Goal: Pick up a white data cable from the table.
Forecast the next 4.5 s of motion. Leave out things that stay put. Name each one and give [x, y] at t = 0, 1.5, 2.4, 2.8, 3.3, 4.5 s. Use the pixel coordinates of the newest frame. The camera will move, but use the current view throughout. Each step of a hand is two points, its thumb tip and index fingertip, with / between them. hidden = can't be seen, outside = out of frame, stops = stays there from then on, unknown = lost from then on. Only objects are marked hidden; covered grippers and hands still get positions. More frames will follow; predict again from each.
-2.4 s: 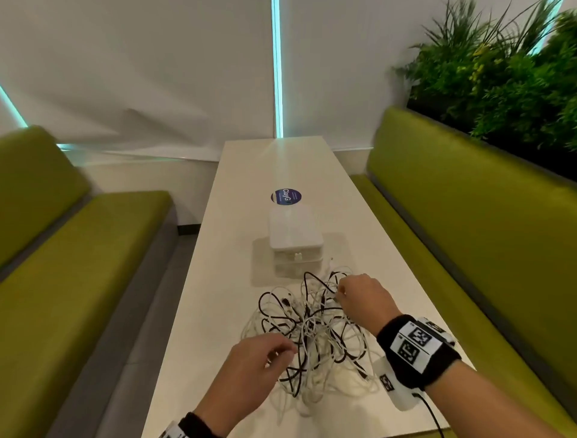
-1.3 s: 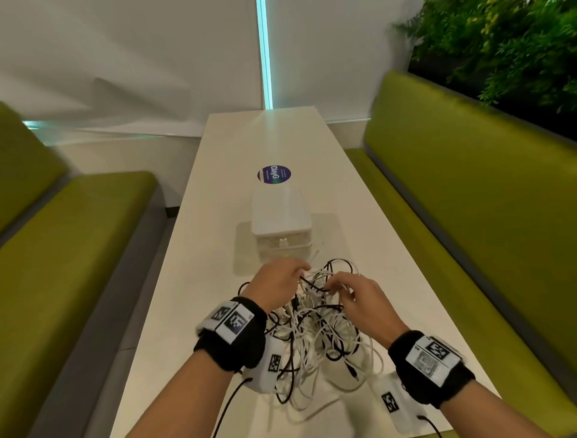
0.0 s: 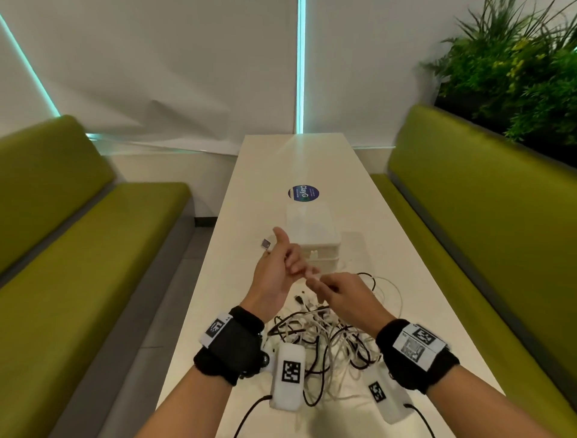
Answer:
white USB cable: [305, 274] [307, 300] [281, 261] [258, 313] [303, 337] [293, 321]
tangle of black and white cables: [329, 343] [329, 343] [329, 343] [323, 331] [341, 327] [334, 330]
left hand: [282, 227]/[290, 266] [313, 294]/[308, 306] [257, 263]/[255, 283] [226, 308]/[239, 308] [292, 333]/[301, 329] [287, 323]/[294, 326]
right hand: [307, 281]/[320, 304] [297, 312]/[302, 320] [298, 261]/[297, 278] [287, 336]/[310, 355] [306, 339]/[305, 341] [297, 326]/[313, 344]

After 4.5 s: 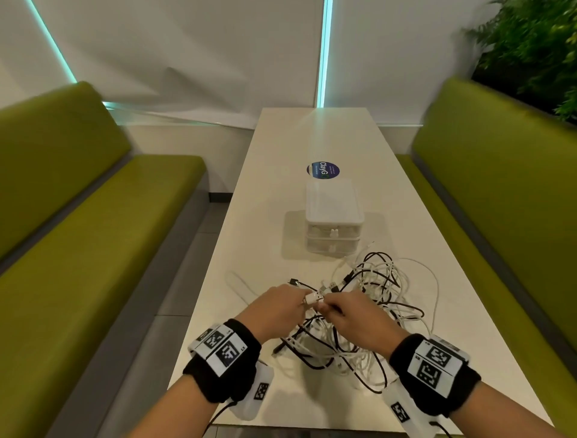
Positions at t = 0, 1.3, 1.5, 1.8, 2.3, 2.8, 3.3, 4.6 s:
white USB cable: [312, 299] [299, 285] [313, 300] [302, 279] [297, 267] [307, 290] [272, 267] [282, 274]
left hand: [306, 301]/[312, 304] [291, 282]/[310, 263] [310, 302]/[308, 309] [309, 265]/[296, 287] [275, 269]/[299, 240] [320, 296]/[295, 303] [285, 273]/[277, 282] [316, 296]/[339, 281]
right hand: [317, 305]/[333, 324] [315, 298]/[331, 321] [315, 300]/[326, 326] [314, 289]/[322, 318] [313, 275]/[320, 302] [309, 298]/[321, 322] [317, 300]/[329, 317] [320, 304]/[327, 318]

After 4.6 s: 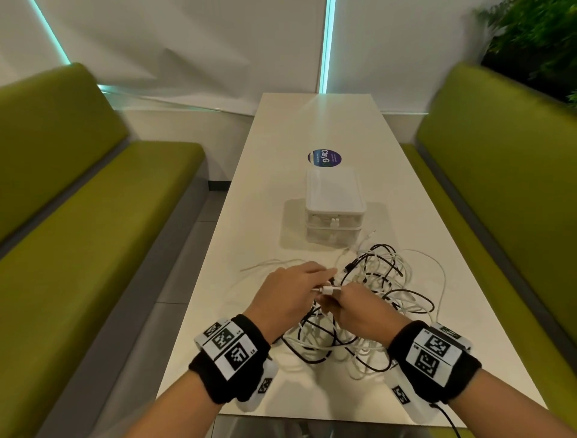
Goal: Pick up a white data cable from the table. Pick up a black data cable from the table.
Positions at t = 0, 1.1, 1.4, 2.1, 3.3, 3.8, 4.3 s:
white USB cable: [279, 264] [190, 254] [246, 269] [211, 324] [223, 316] [219, 316] [202, 305]
white USB cable: hidden hidden hidden [316, 256] [288, 267] [298, 284] [287, 288]
tangle of black and white cables: [365, 303] [345, 294] [352, 298] [368, 299] stops
left hand: [315, 287]/[339, 271] [181, 258]/[183, 262] [247, 266]/[254, 283] [310, 249]/[318, 271] [300, 253]/[310, 239] [287, 246]/[322, 264] [256, 223]/[289, 255]
right hand: [318, 295]/[325, 309] [295, 298]/[297, 297] [297, 296]/[304, 298] [314, 255]/[317, 260] [300, 281]/[288, 278] [295, 296]/[298, 304] [308, 302]/[314, 313]

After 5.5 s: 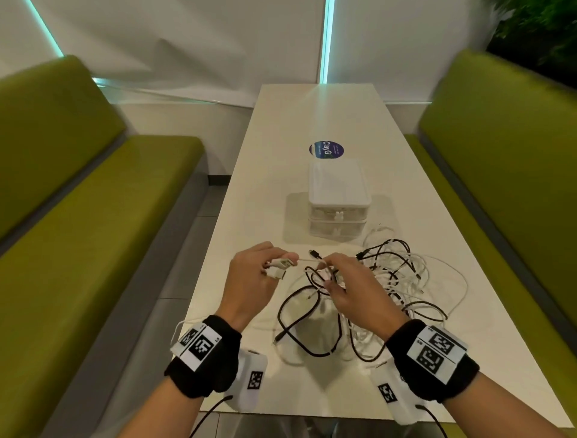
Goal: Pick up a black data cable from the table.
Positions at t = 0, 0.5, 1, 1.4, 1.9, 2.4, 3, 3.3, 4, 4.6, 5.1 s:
white USB cable: [182, 325] [175, 336] [181, 331] [177, 332] [180, 329] [183, 325] [182, 327] [176, 333] [182, 330] [186, 327] [190, 324]
white USB cable: [302, 262] [301, 255] [314, 281] [297, 275] [304, 243] [310, 290] [297, 254] [295, 259] [319, 286] [309, 264] [323, 286]
left hand: [286, 259]/[296, 261] [273, 263]/[290, 251] [294, 284]/[308, 283] [280, 268]/[289, 269] [259, 261]/[281, 238] [295, 291]/[311, 283] [278, 244]/[285, 257] [268, 261]/[282, 259] [303, 285]/[325, 273] [278, 257]/[300, 246] [307, 279]/[319, 277]
right hand: [323, 282]/[316, 269] [323, 283]/[322, 289] [329, 291]/[320, 291] [317, 290]/[328, 297] [319, 290]/[321, 299] [319, 290]/[320, 293] [327, 284]/[325, 276] [329, 272]/[334, 279] [330, 289]/[329, 290] [336, 275]/[331, 282] [335, 296]/[325, 286]

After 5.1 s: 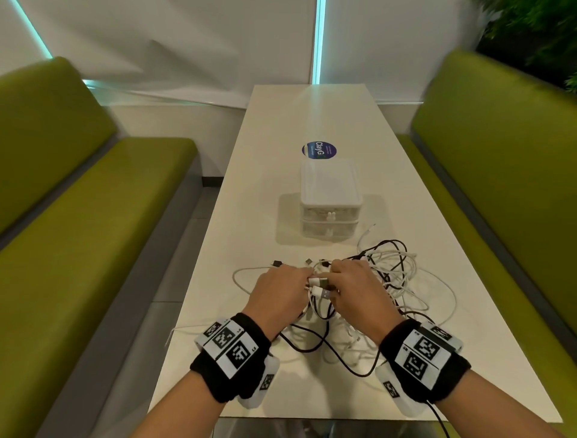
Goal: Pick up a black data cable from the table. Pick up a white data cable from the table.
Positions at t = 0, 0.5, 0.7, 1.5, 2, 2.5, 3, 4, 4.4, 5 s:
white USB cable: [180, 329] [180, 327] [180, 326] [180, 322] [292, 213] [243, 233] [145, 298] [154, 294] [143, 305] [106, 308]
white USB cable: [316, 287] [302, 264] [301, 263] [319, 255] [317, 221] [237, 250] [176, 266] [170, 279] [151, 286] [160, 292]
tangle of black and white cables: [374, 294] [360, 302] [355, 301] [355, 308] [352, 310] [364, 290] stops
left hand: [299, 280]/[311, 278] [277, 263]/[288, 263] [271, 258]/[295, 244] [296, 250]/[316, 244] [280, 218]/[296, 214] [228, 238]/[240, 242] [128, 239]/[137, 241] [142, 217]/[161, 253] [123, 212]/[146, 249] [126, 227]/[140, 262]
right hand: [327, 297]/[317, 287] [344, 267]/[337, 258] [338, 258]/[339, 261] [338, 251]/[338, 249] [332, 260]/[331, 261] [303, 265]/[299, 262] [281, 279]/[283, 280] [222, 281]/[220, 269] [168, 281]/[178, 287] [207, 269]/[216, 282]

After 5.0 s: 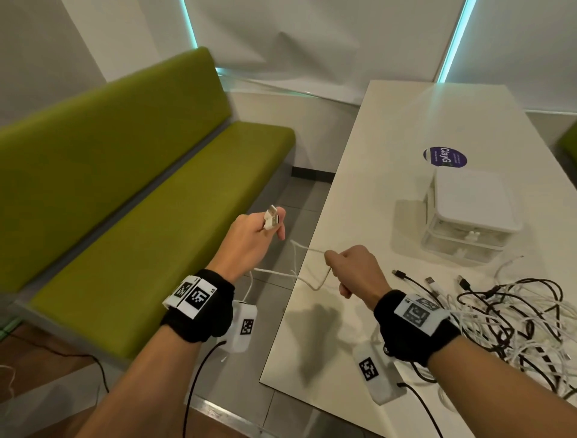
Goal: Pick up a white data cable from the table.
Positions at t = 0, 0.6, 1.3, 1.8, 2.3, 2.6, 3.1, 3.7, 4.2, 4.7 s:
white USB cable: [252, 275] [255, 263] [382, 261] [315, 297] [337, 304] [336, 305] [341, 303] [319, 291] [390, 255] [355, 258]
white USB cable: [293, 274] [257, 267] [317, 262] [334, 283] [366, 278] [364, 278] [363, 269] [334, 269] [312, 280] [353, 260]
black data cable: [419, 289] [419, 289] [416, 332] [437, 333] [472, 349] [471, 350] [466, 347] [462, 346] [454, 339] [439, 333]
left hand: [282, 206]/[281, 241] [257, 179]/[271, 215] [378, 258]/[389, 281] [418, 255]/[432, 291] [455, 253]/[477, 278] [451, 253]/[478, 278] [422, 236]/[469, 259] [444, 279]/[452, 298] [387, 249]/[408, 257] [354, 257]/[375, 262]
right hand: [333, 261]/[342, 277] [288, 277]/[285, 257] [431, 290]/[434, 293] [444, 281]/[442, 287] [455, 300]/[441, 283] [446, 304]/[438, 287] [436, 297]/[430, 299] [451, 291]/[453, 293] [438, 301]/[445, 315] [443, 315]/[448, 327]

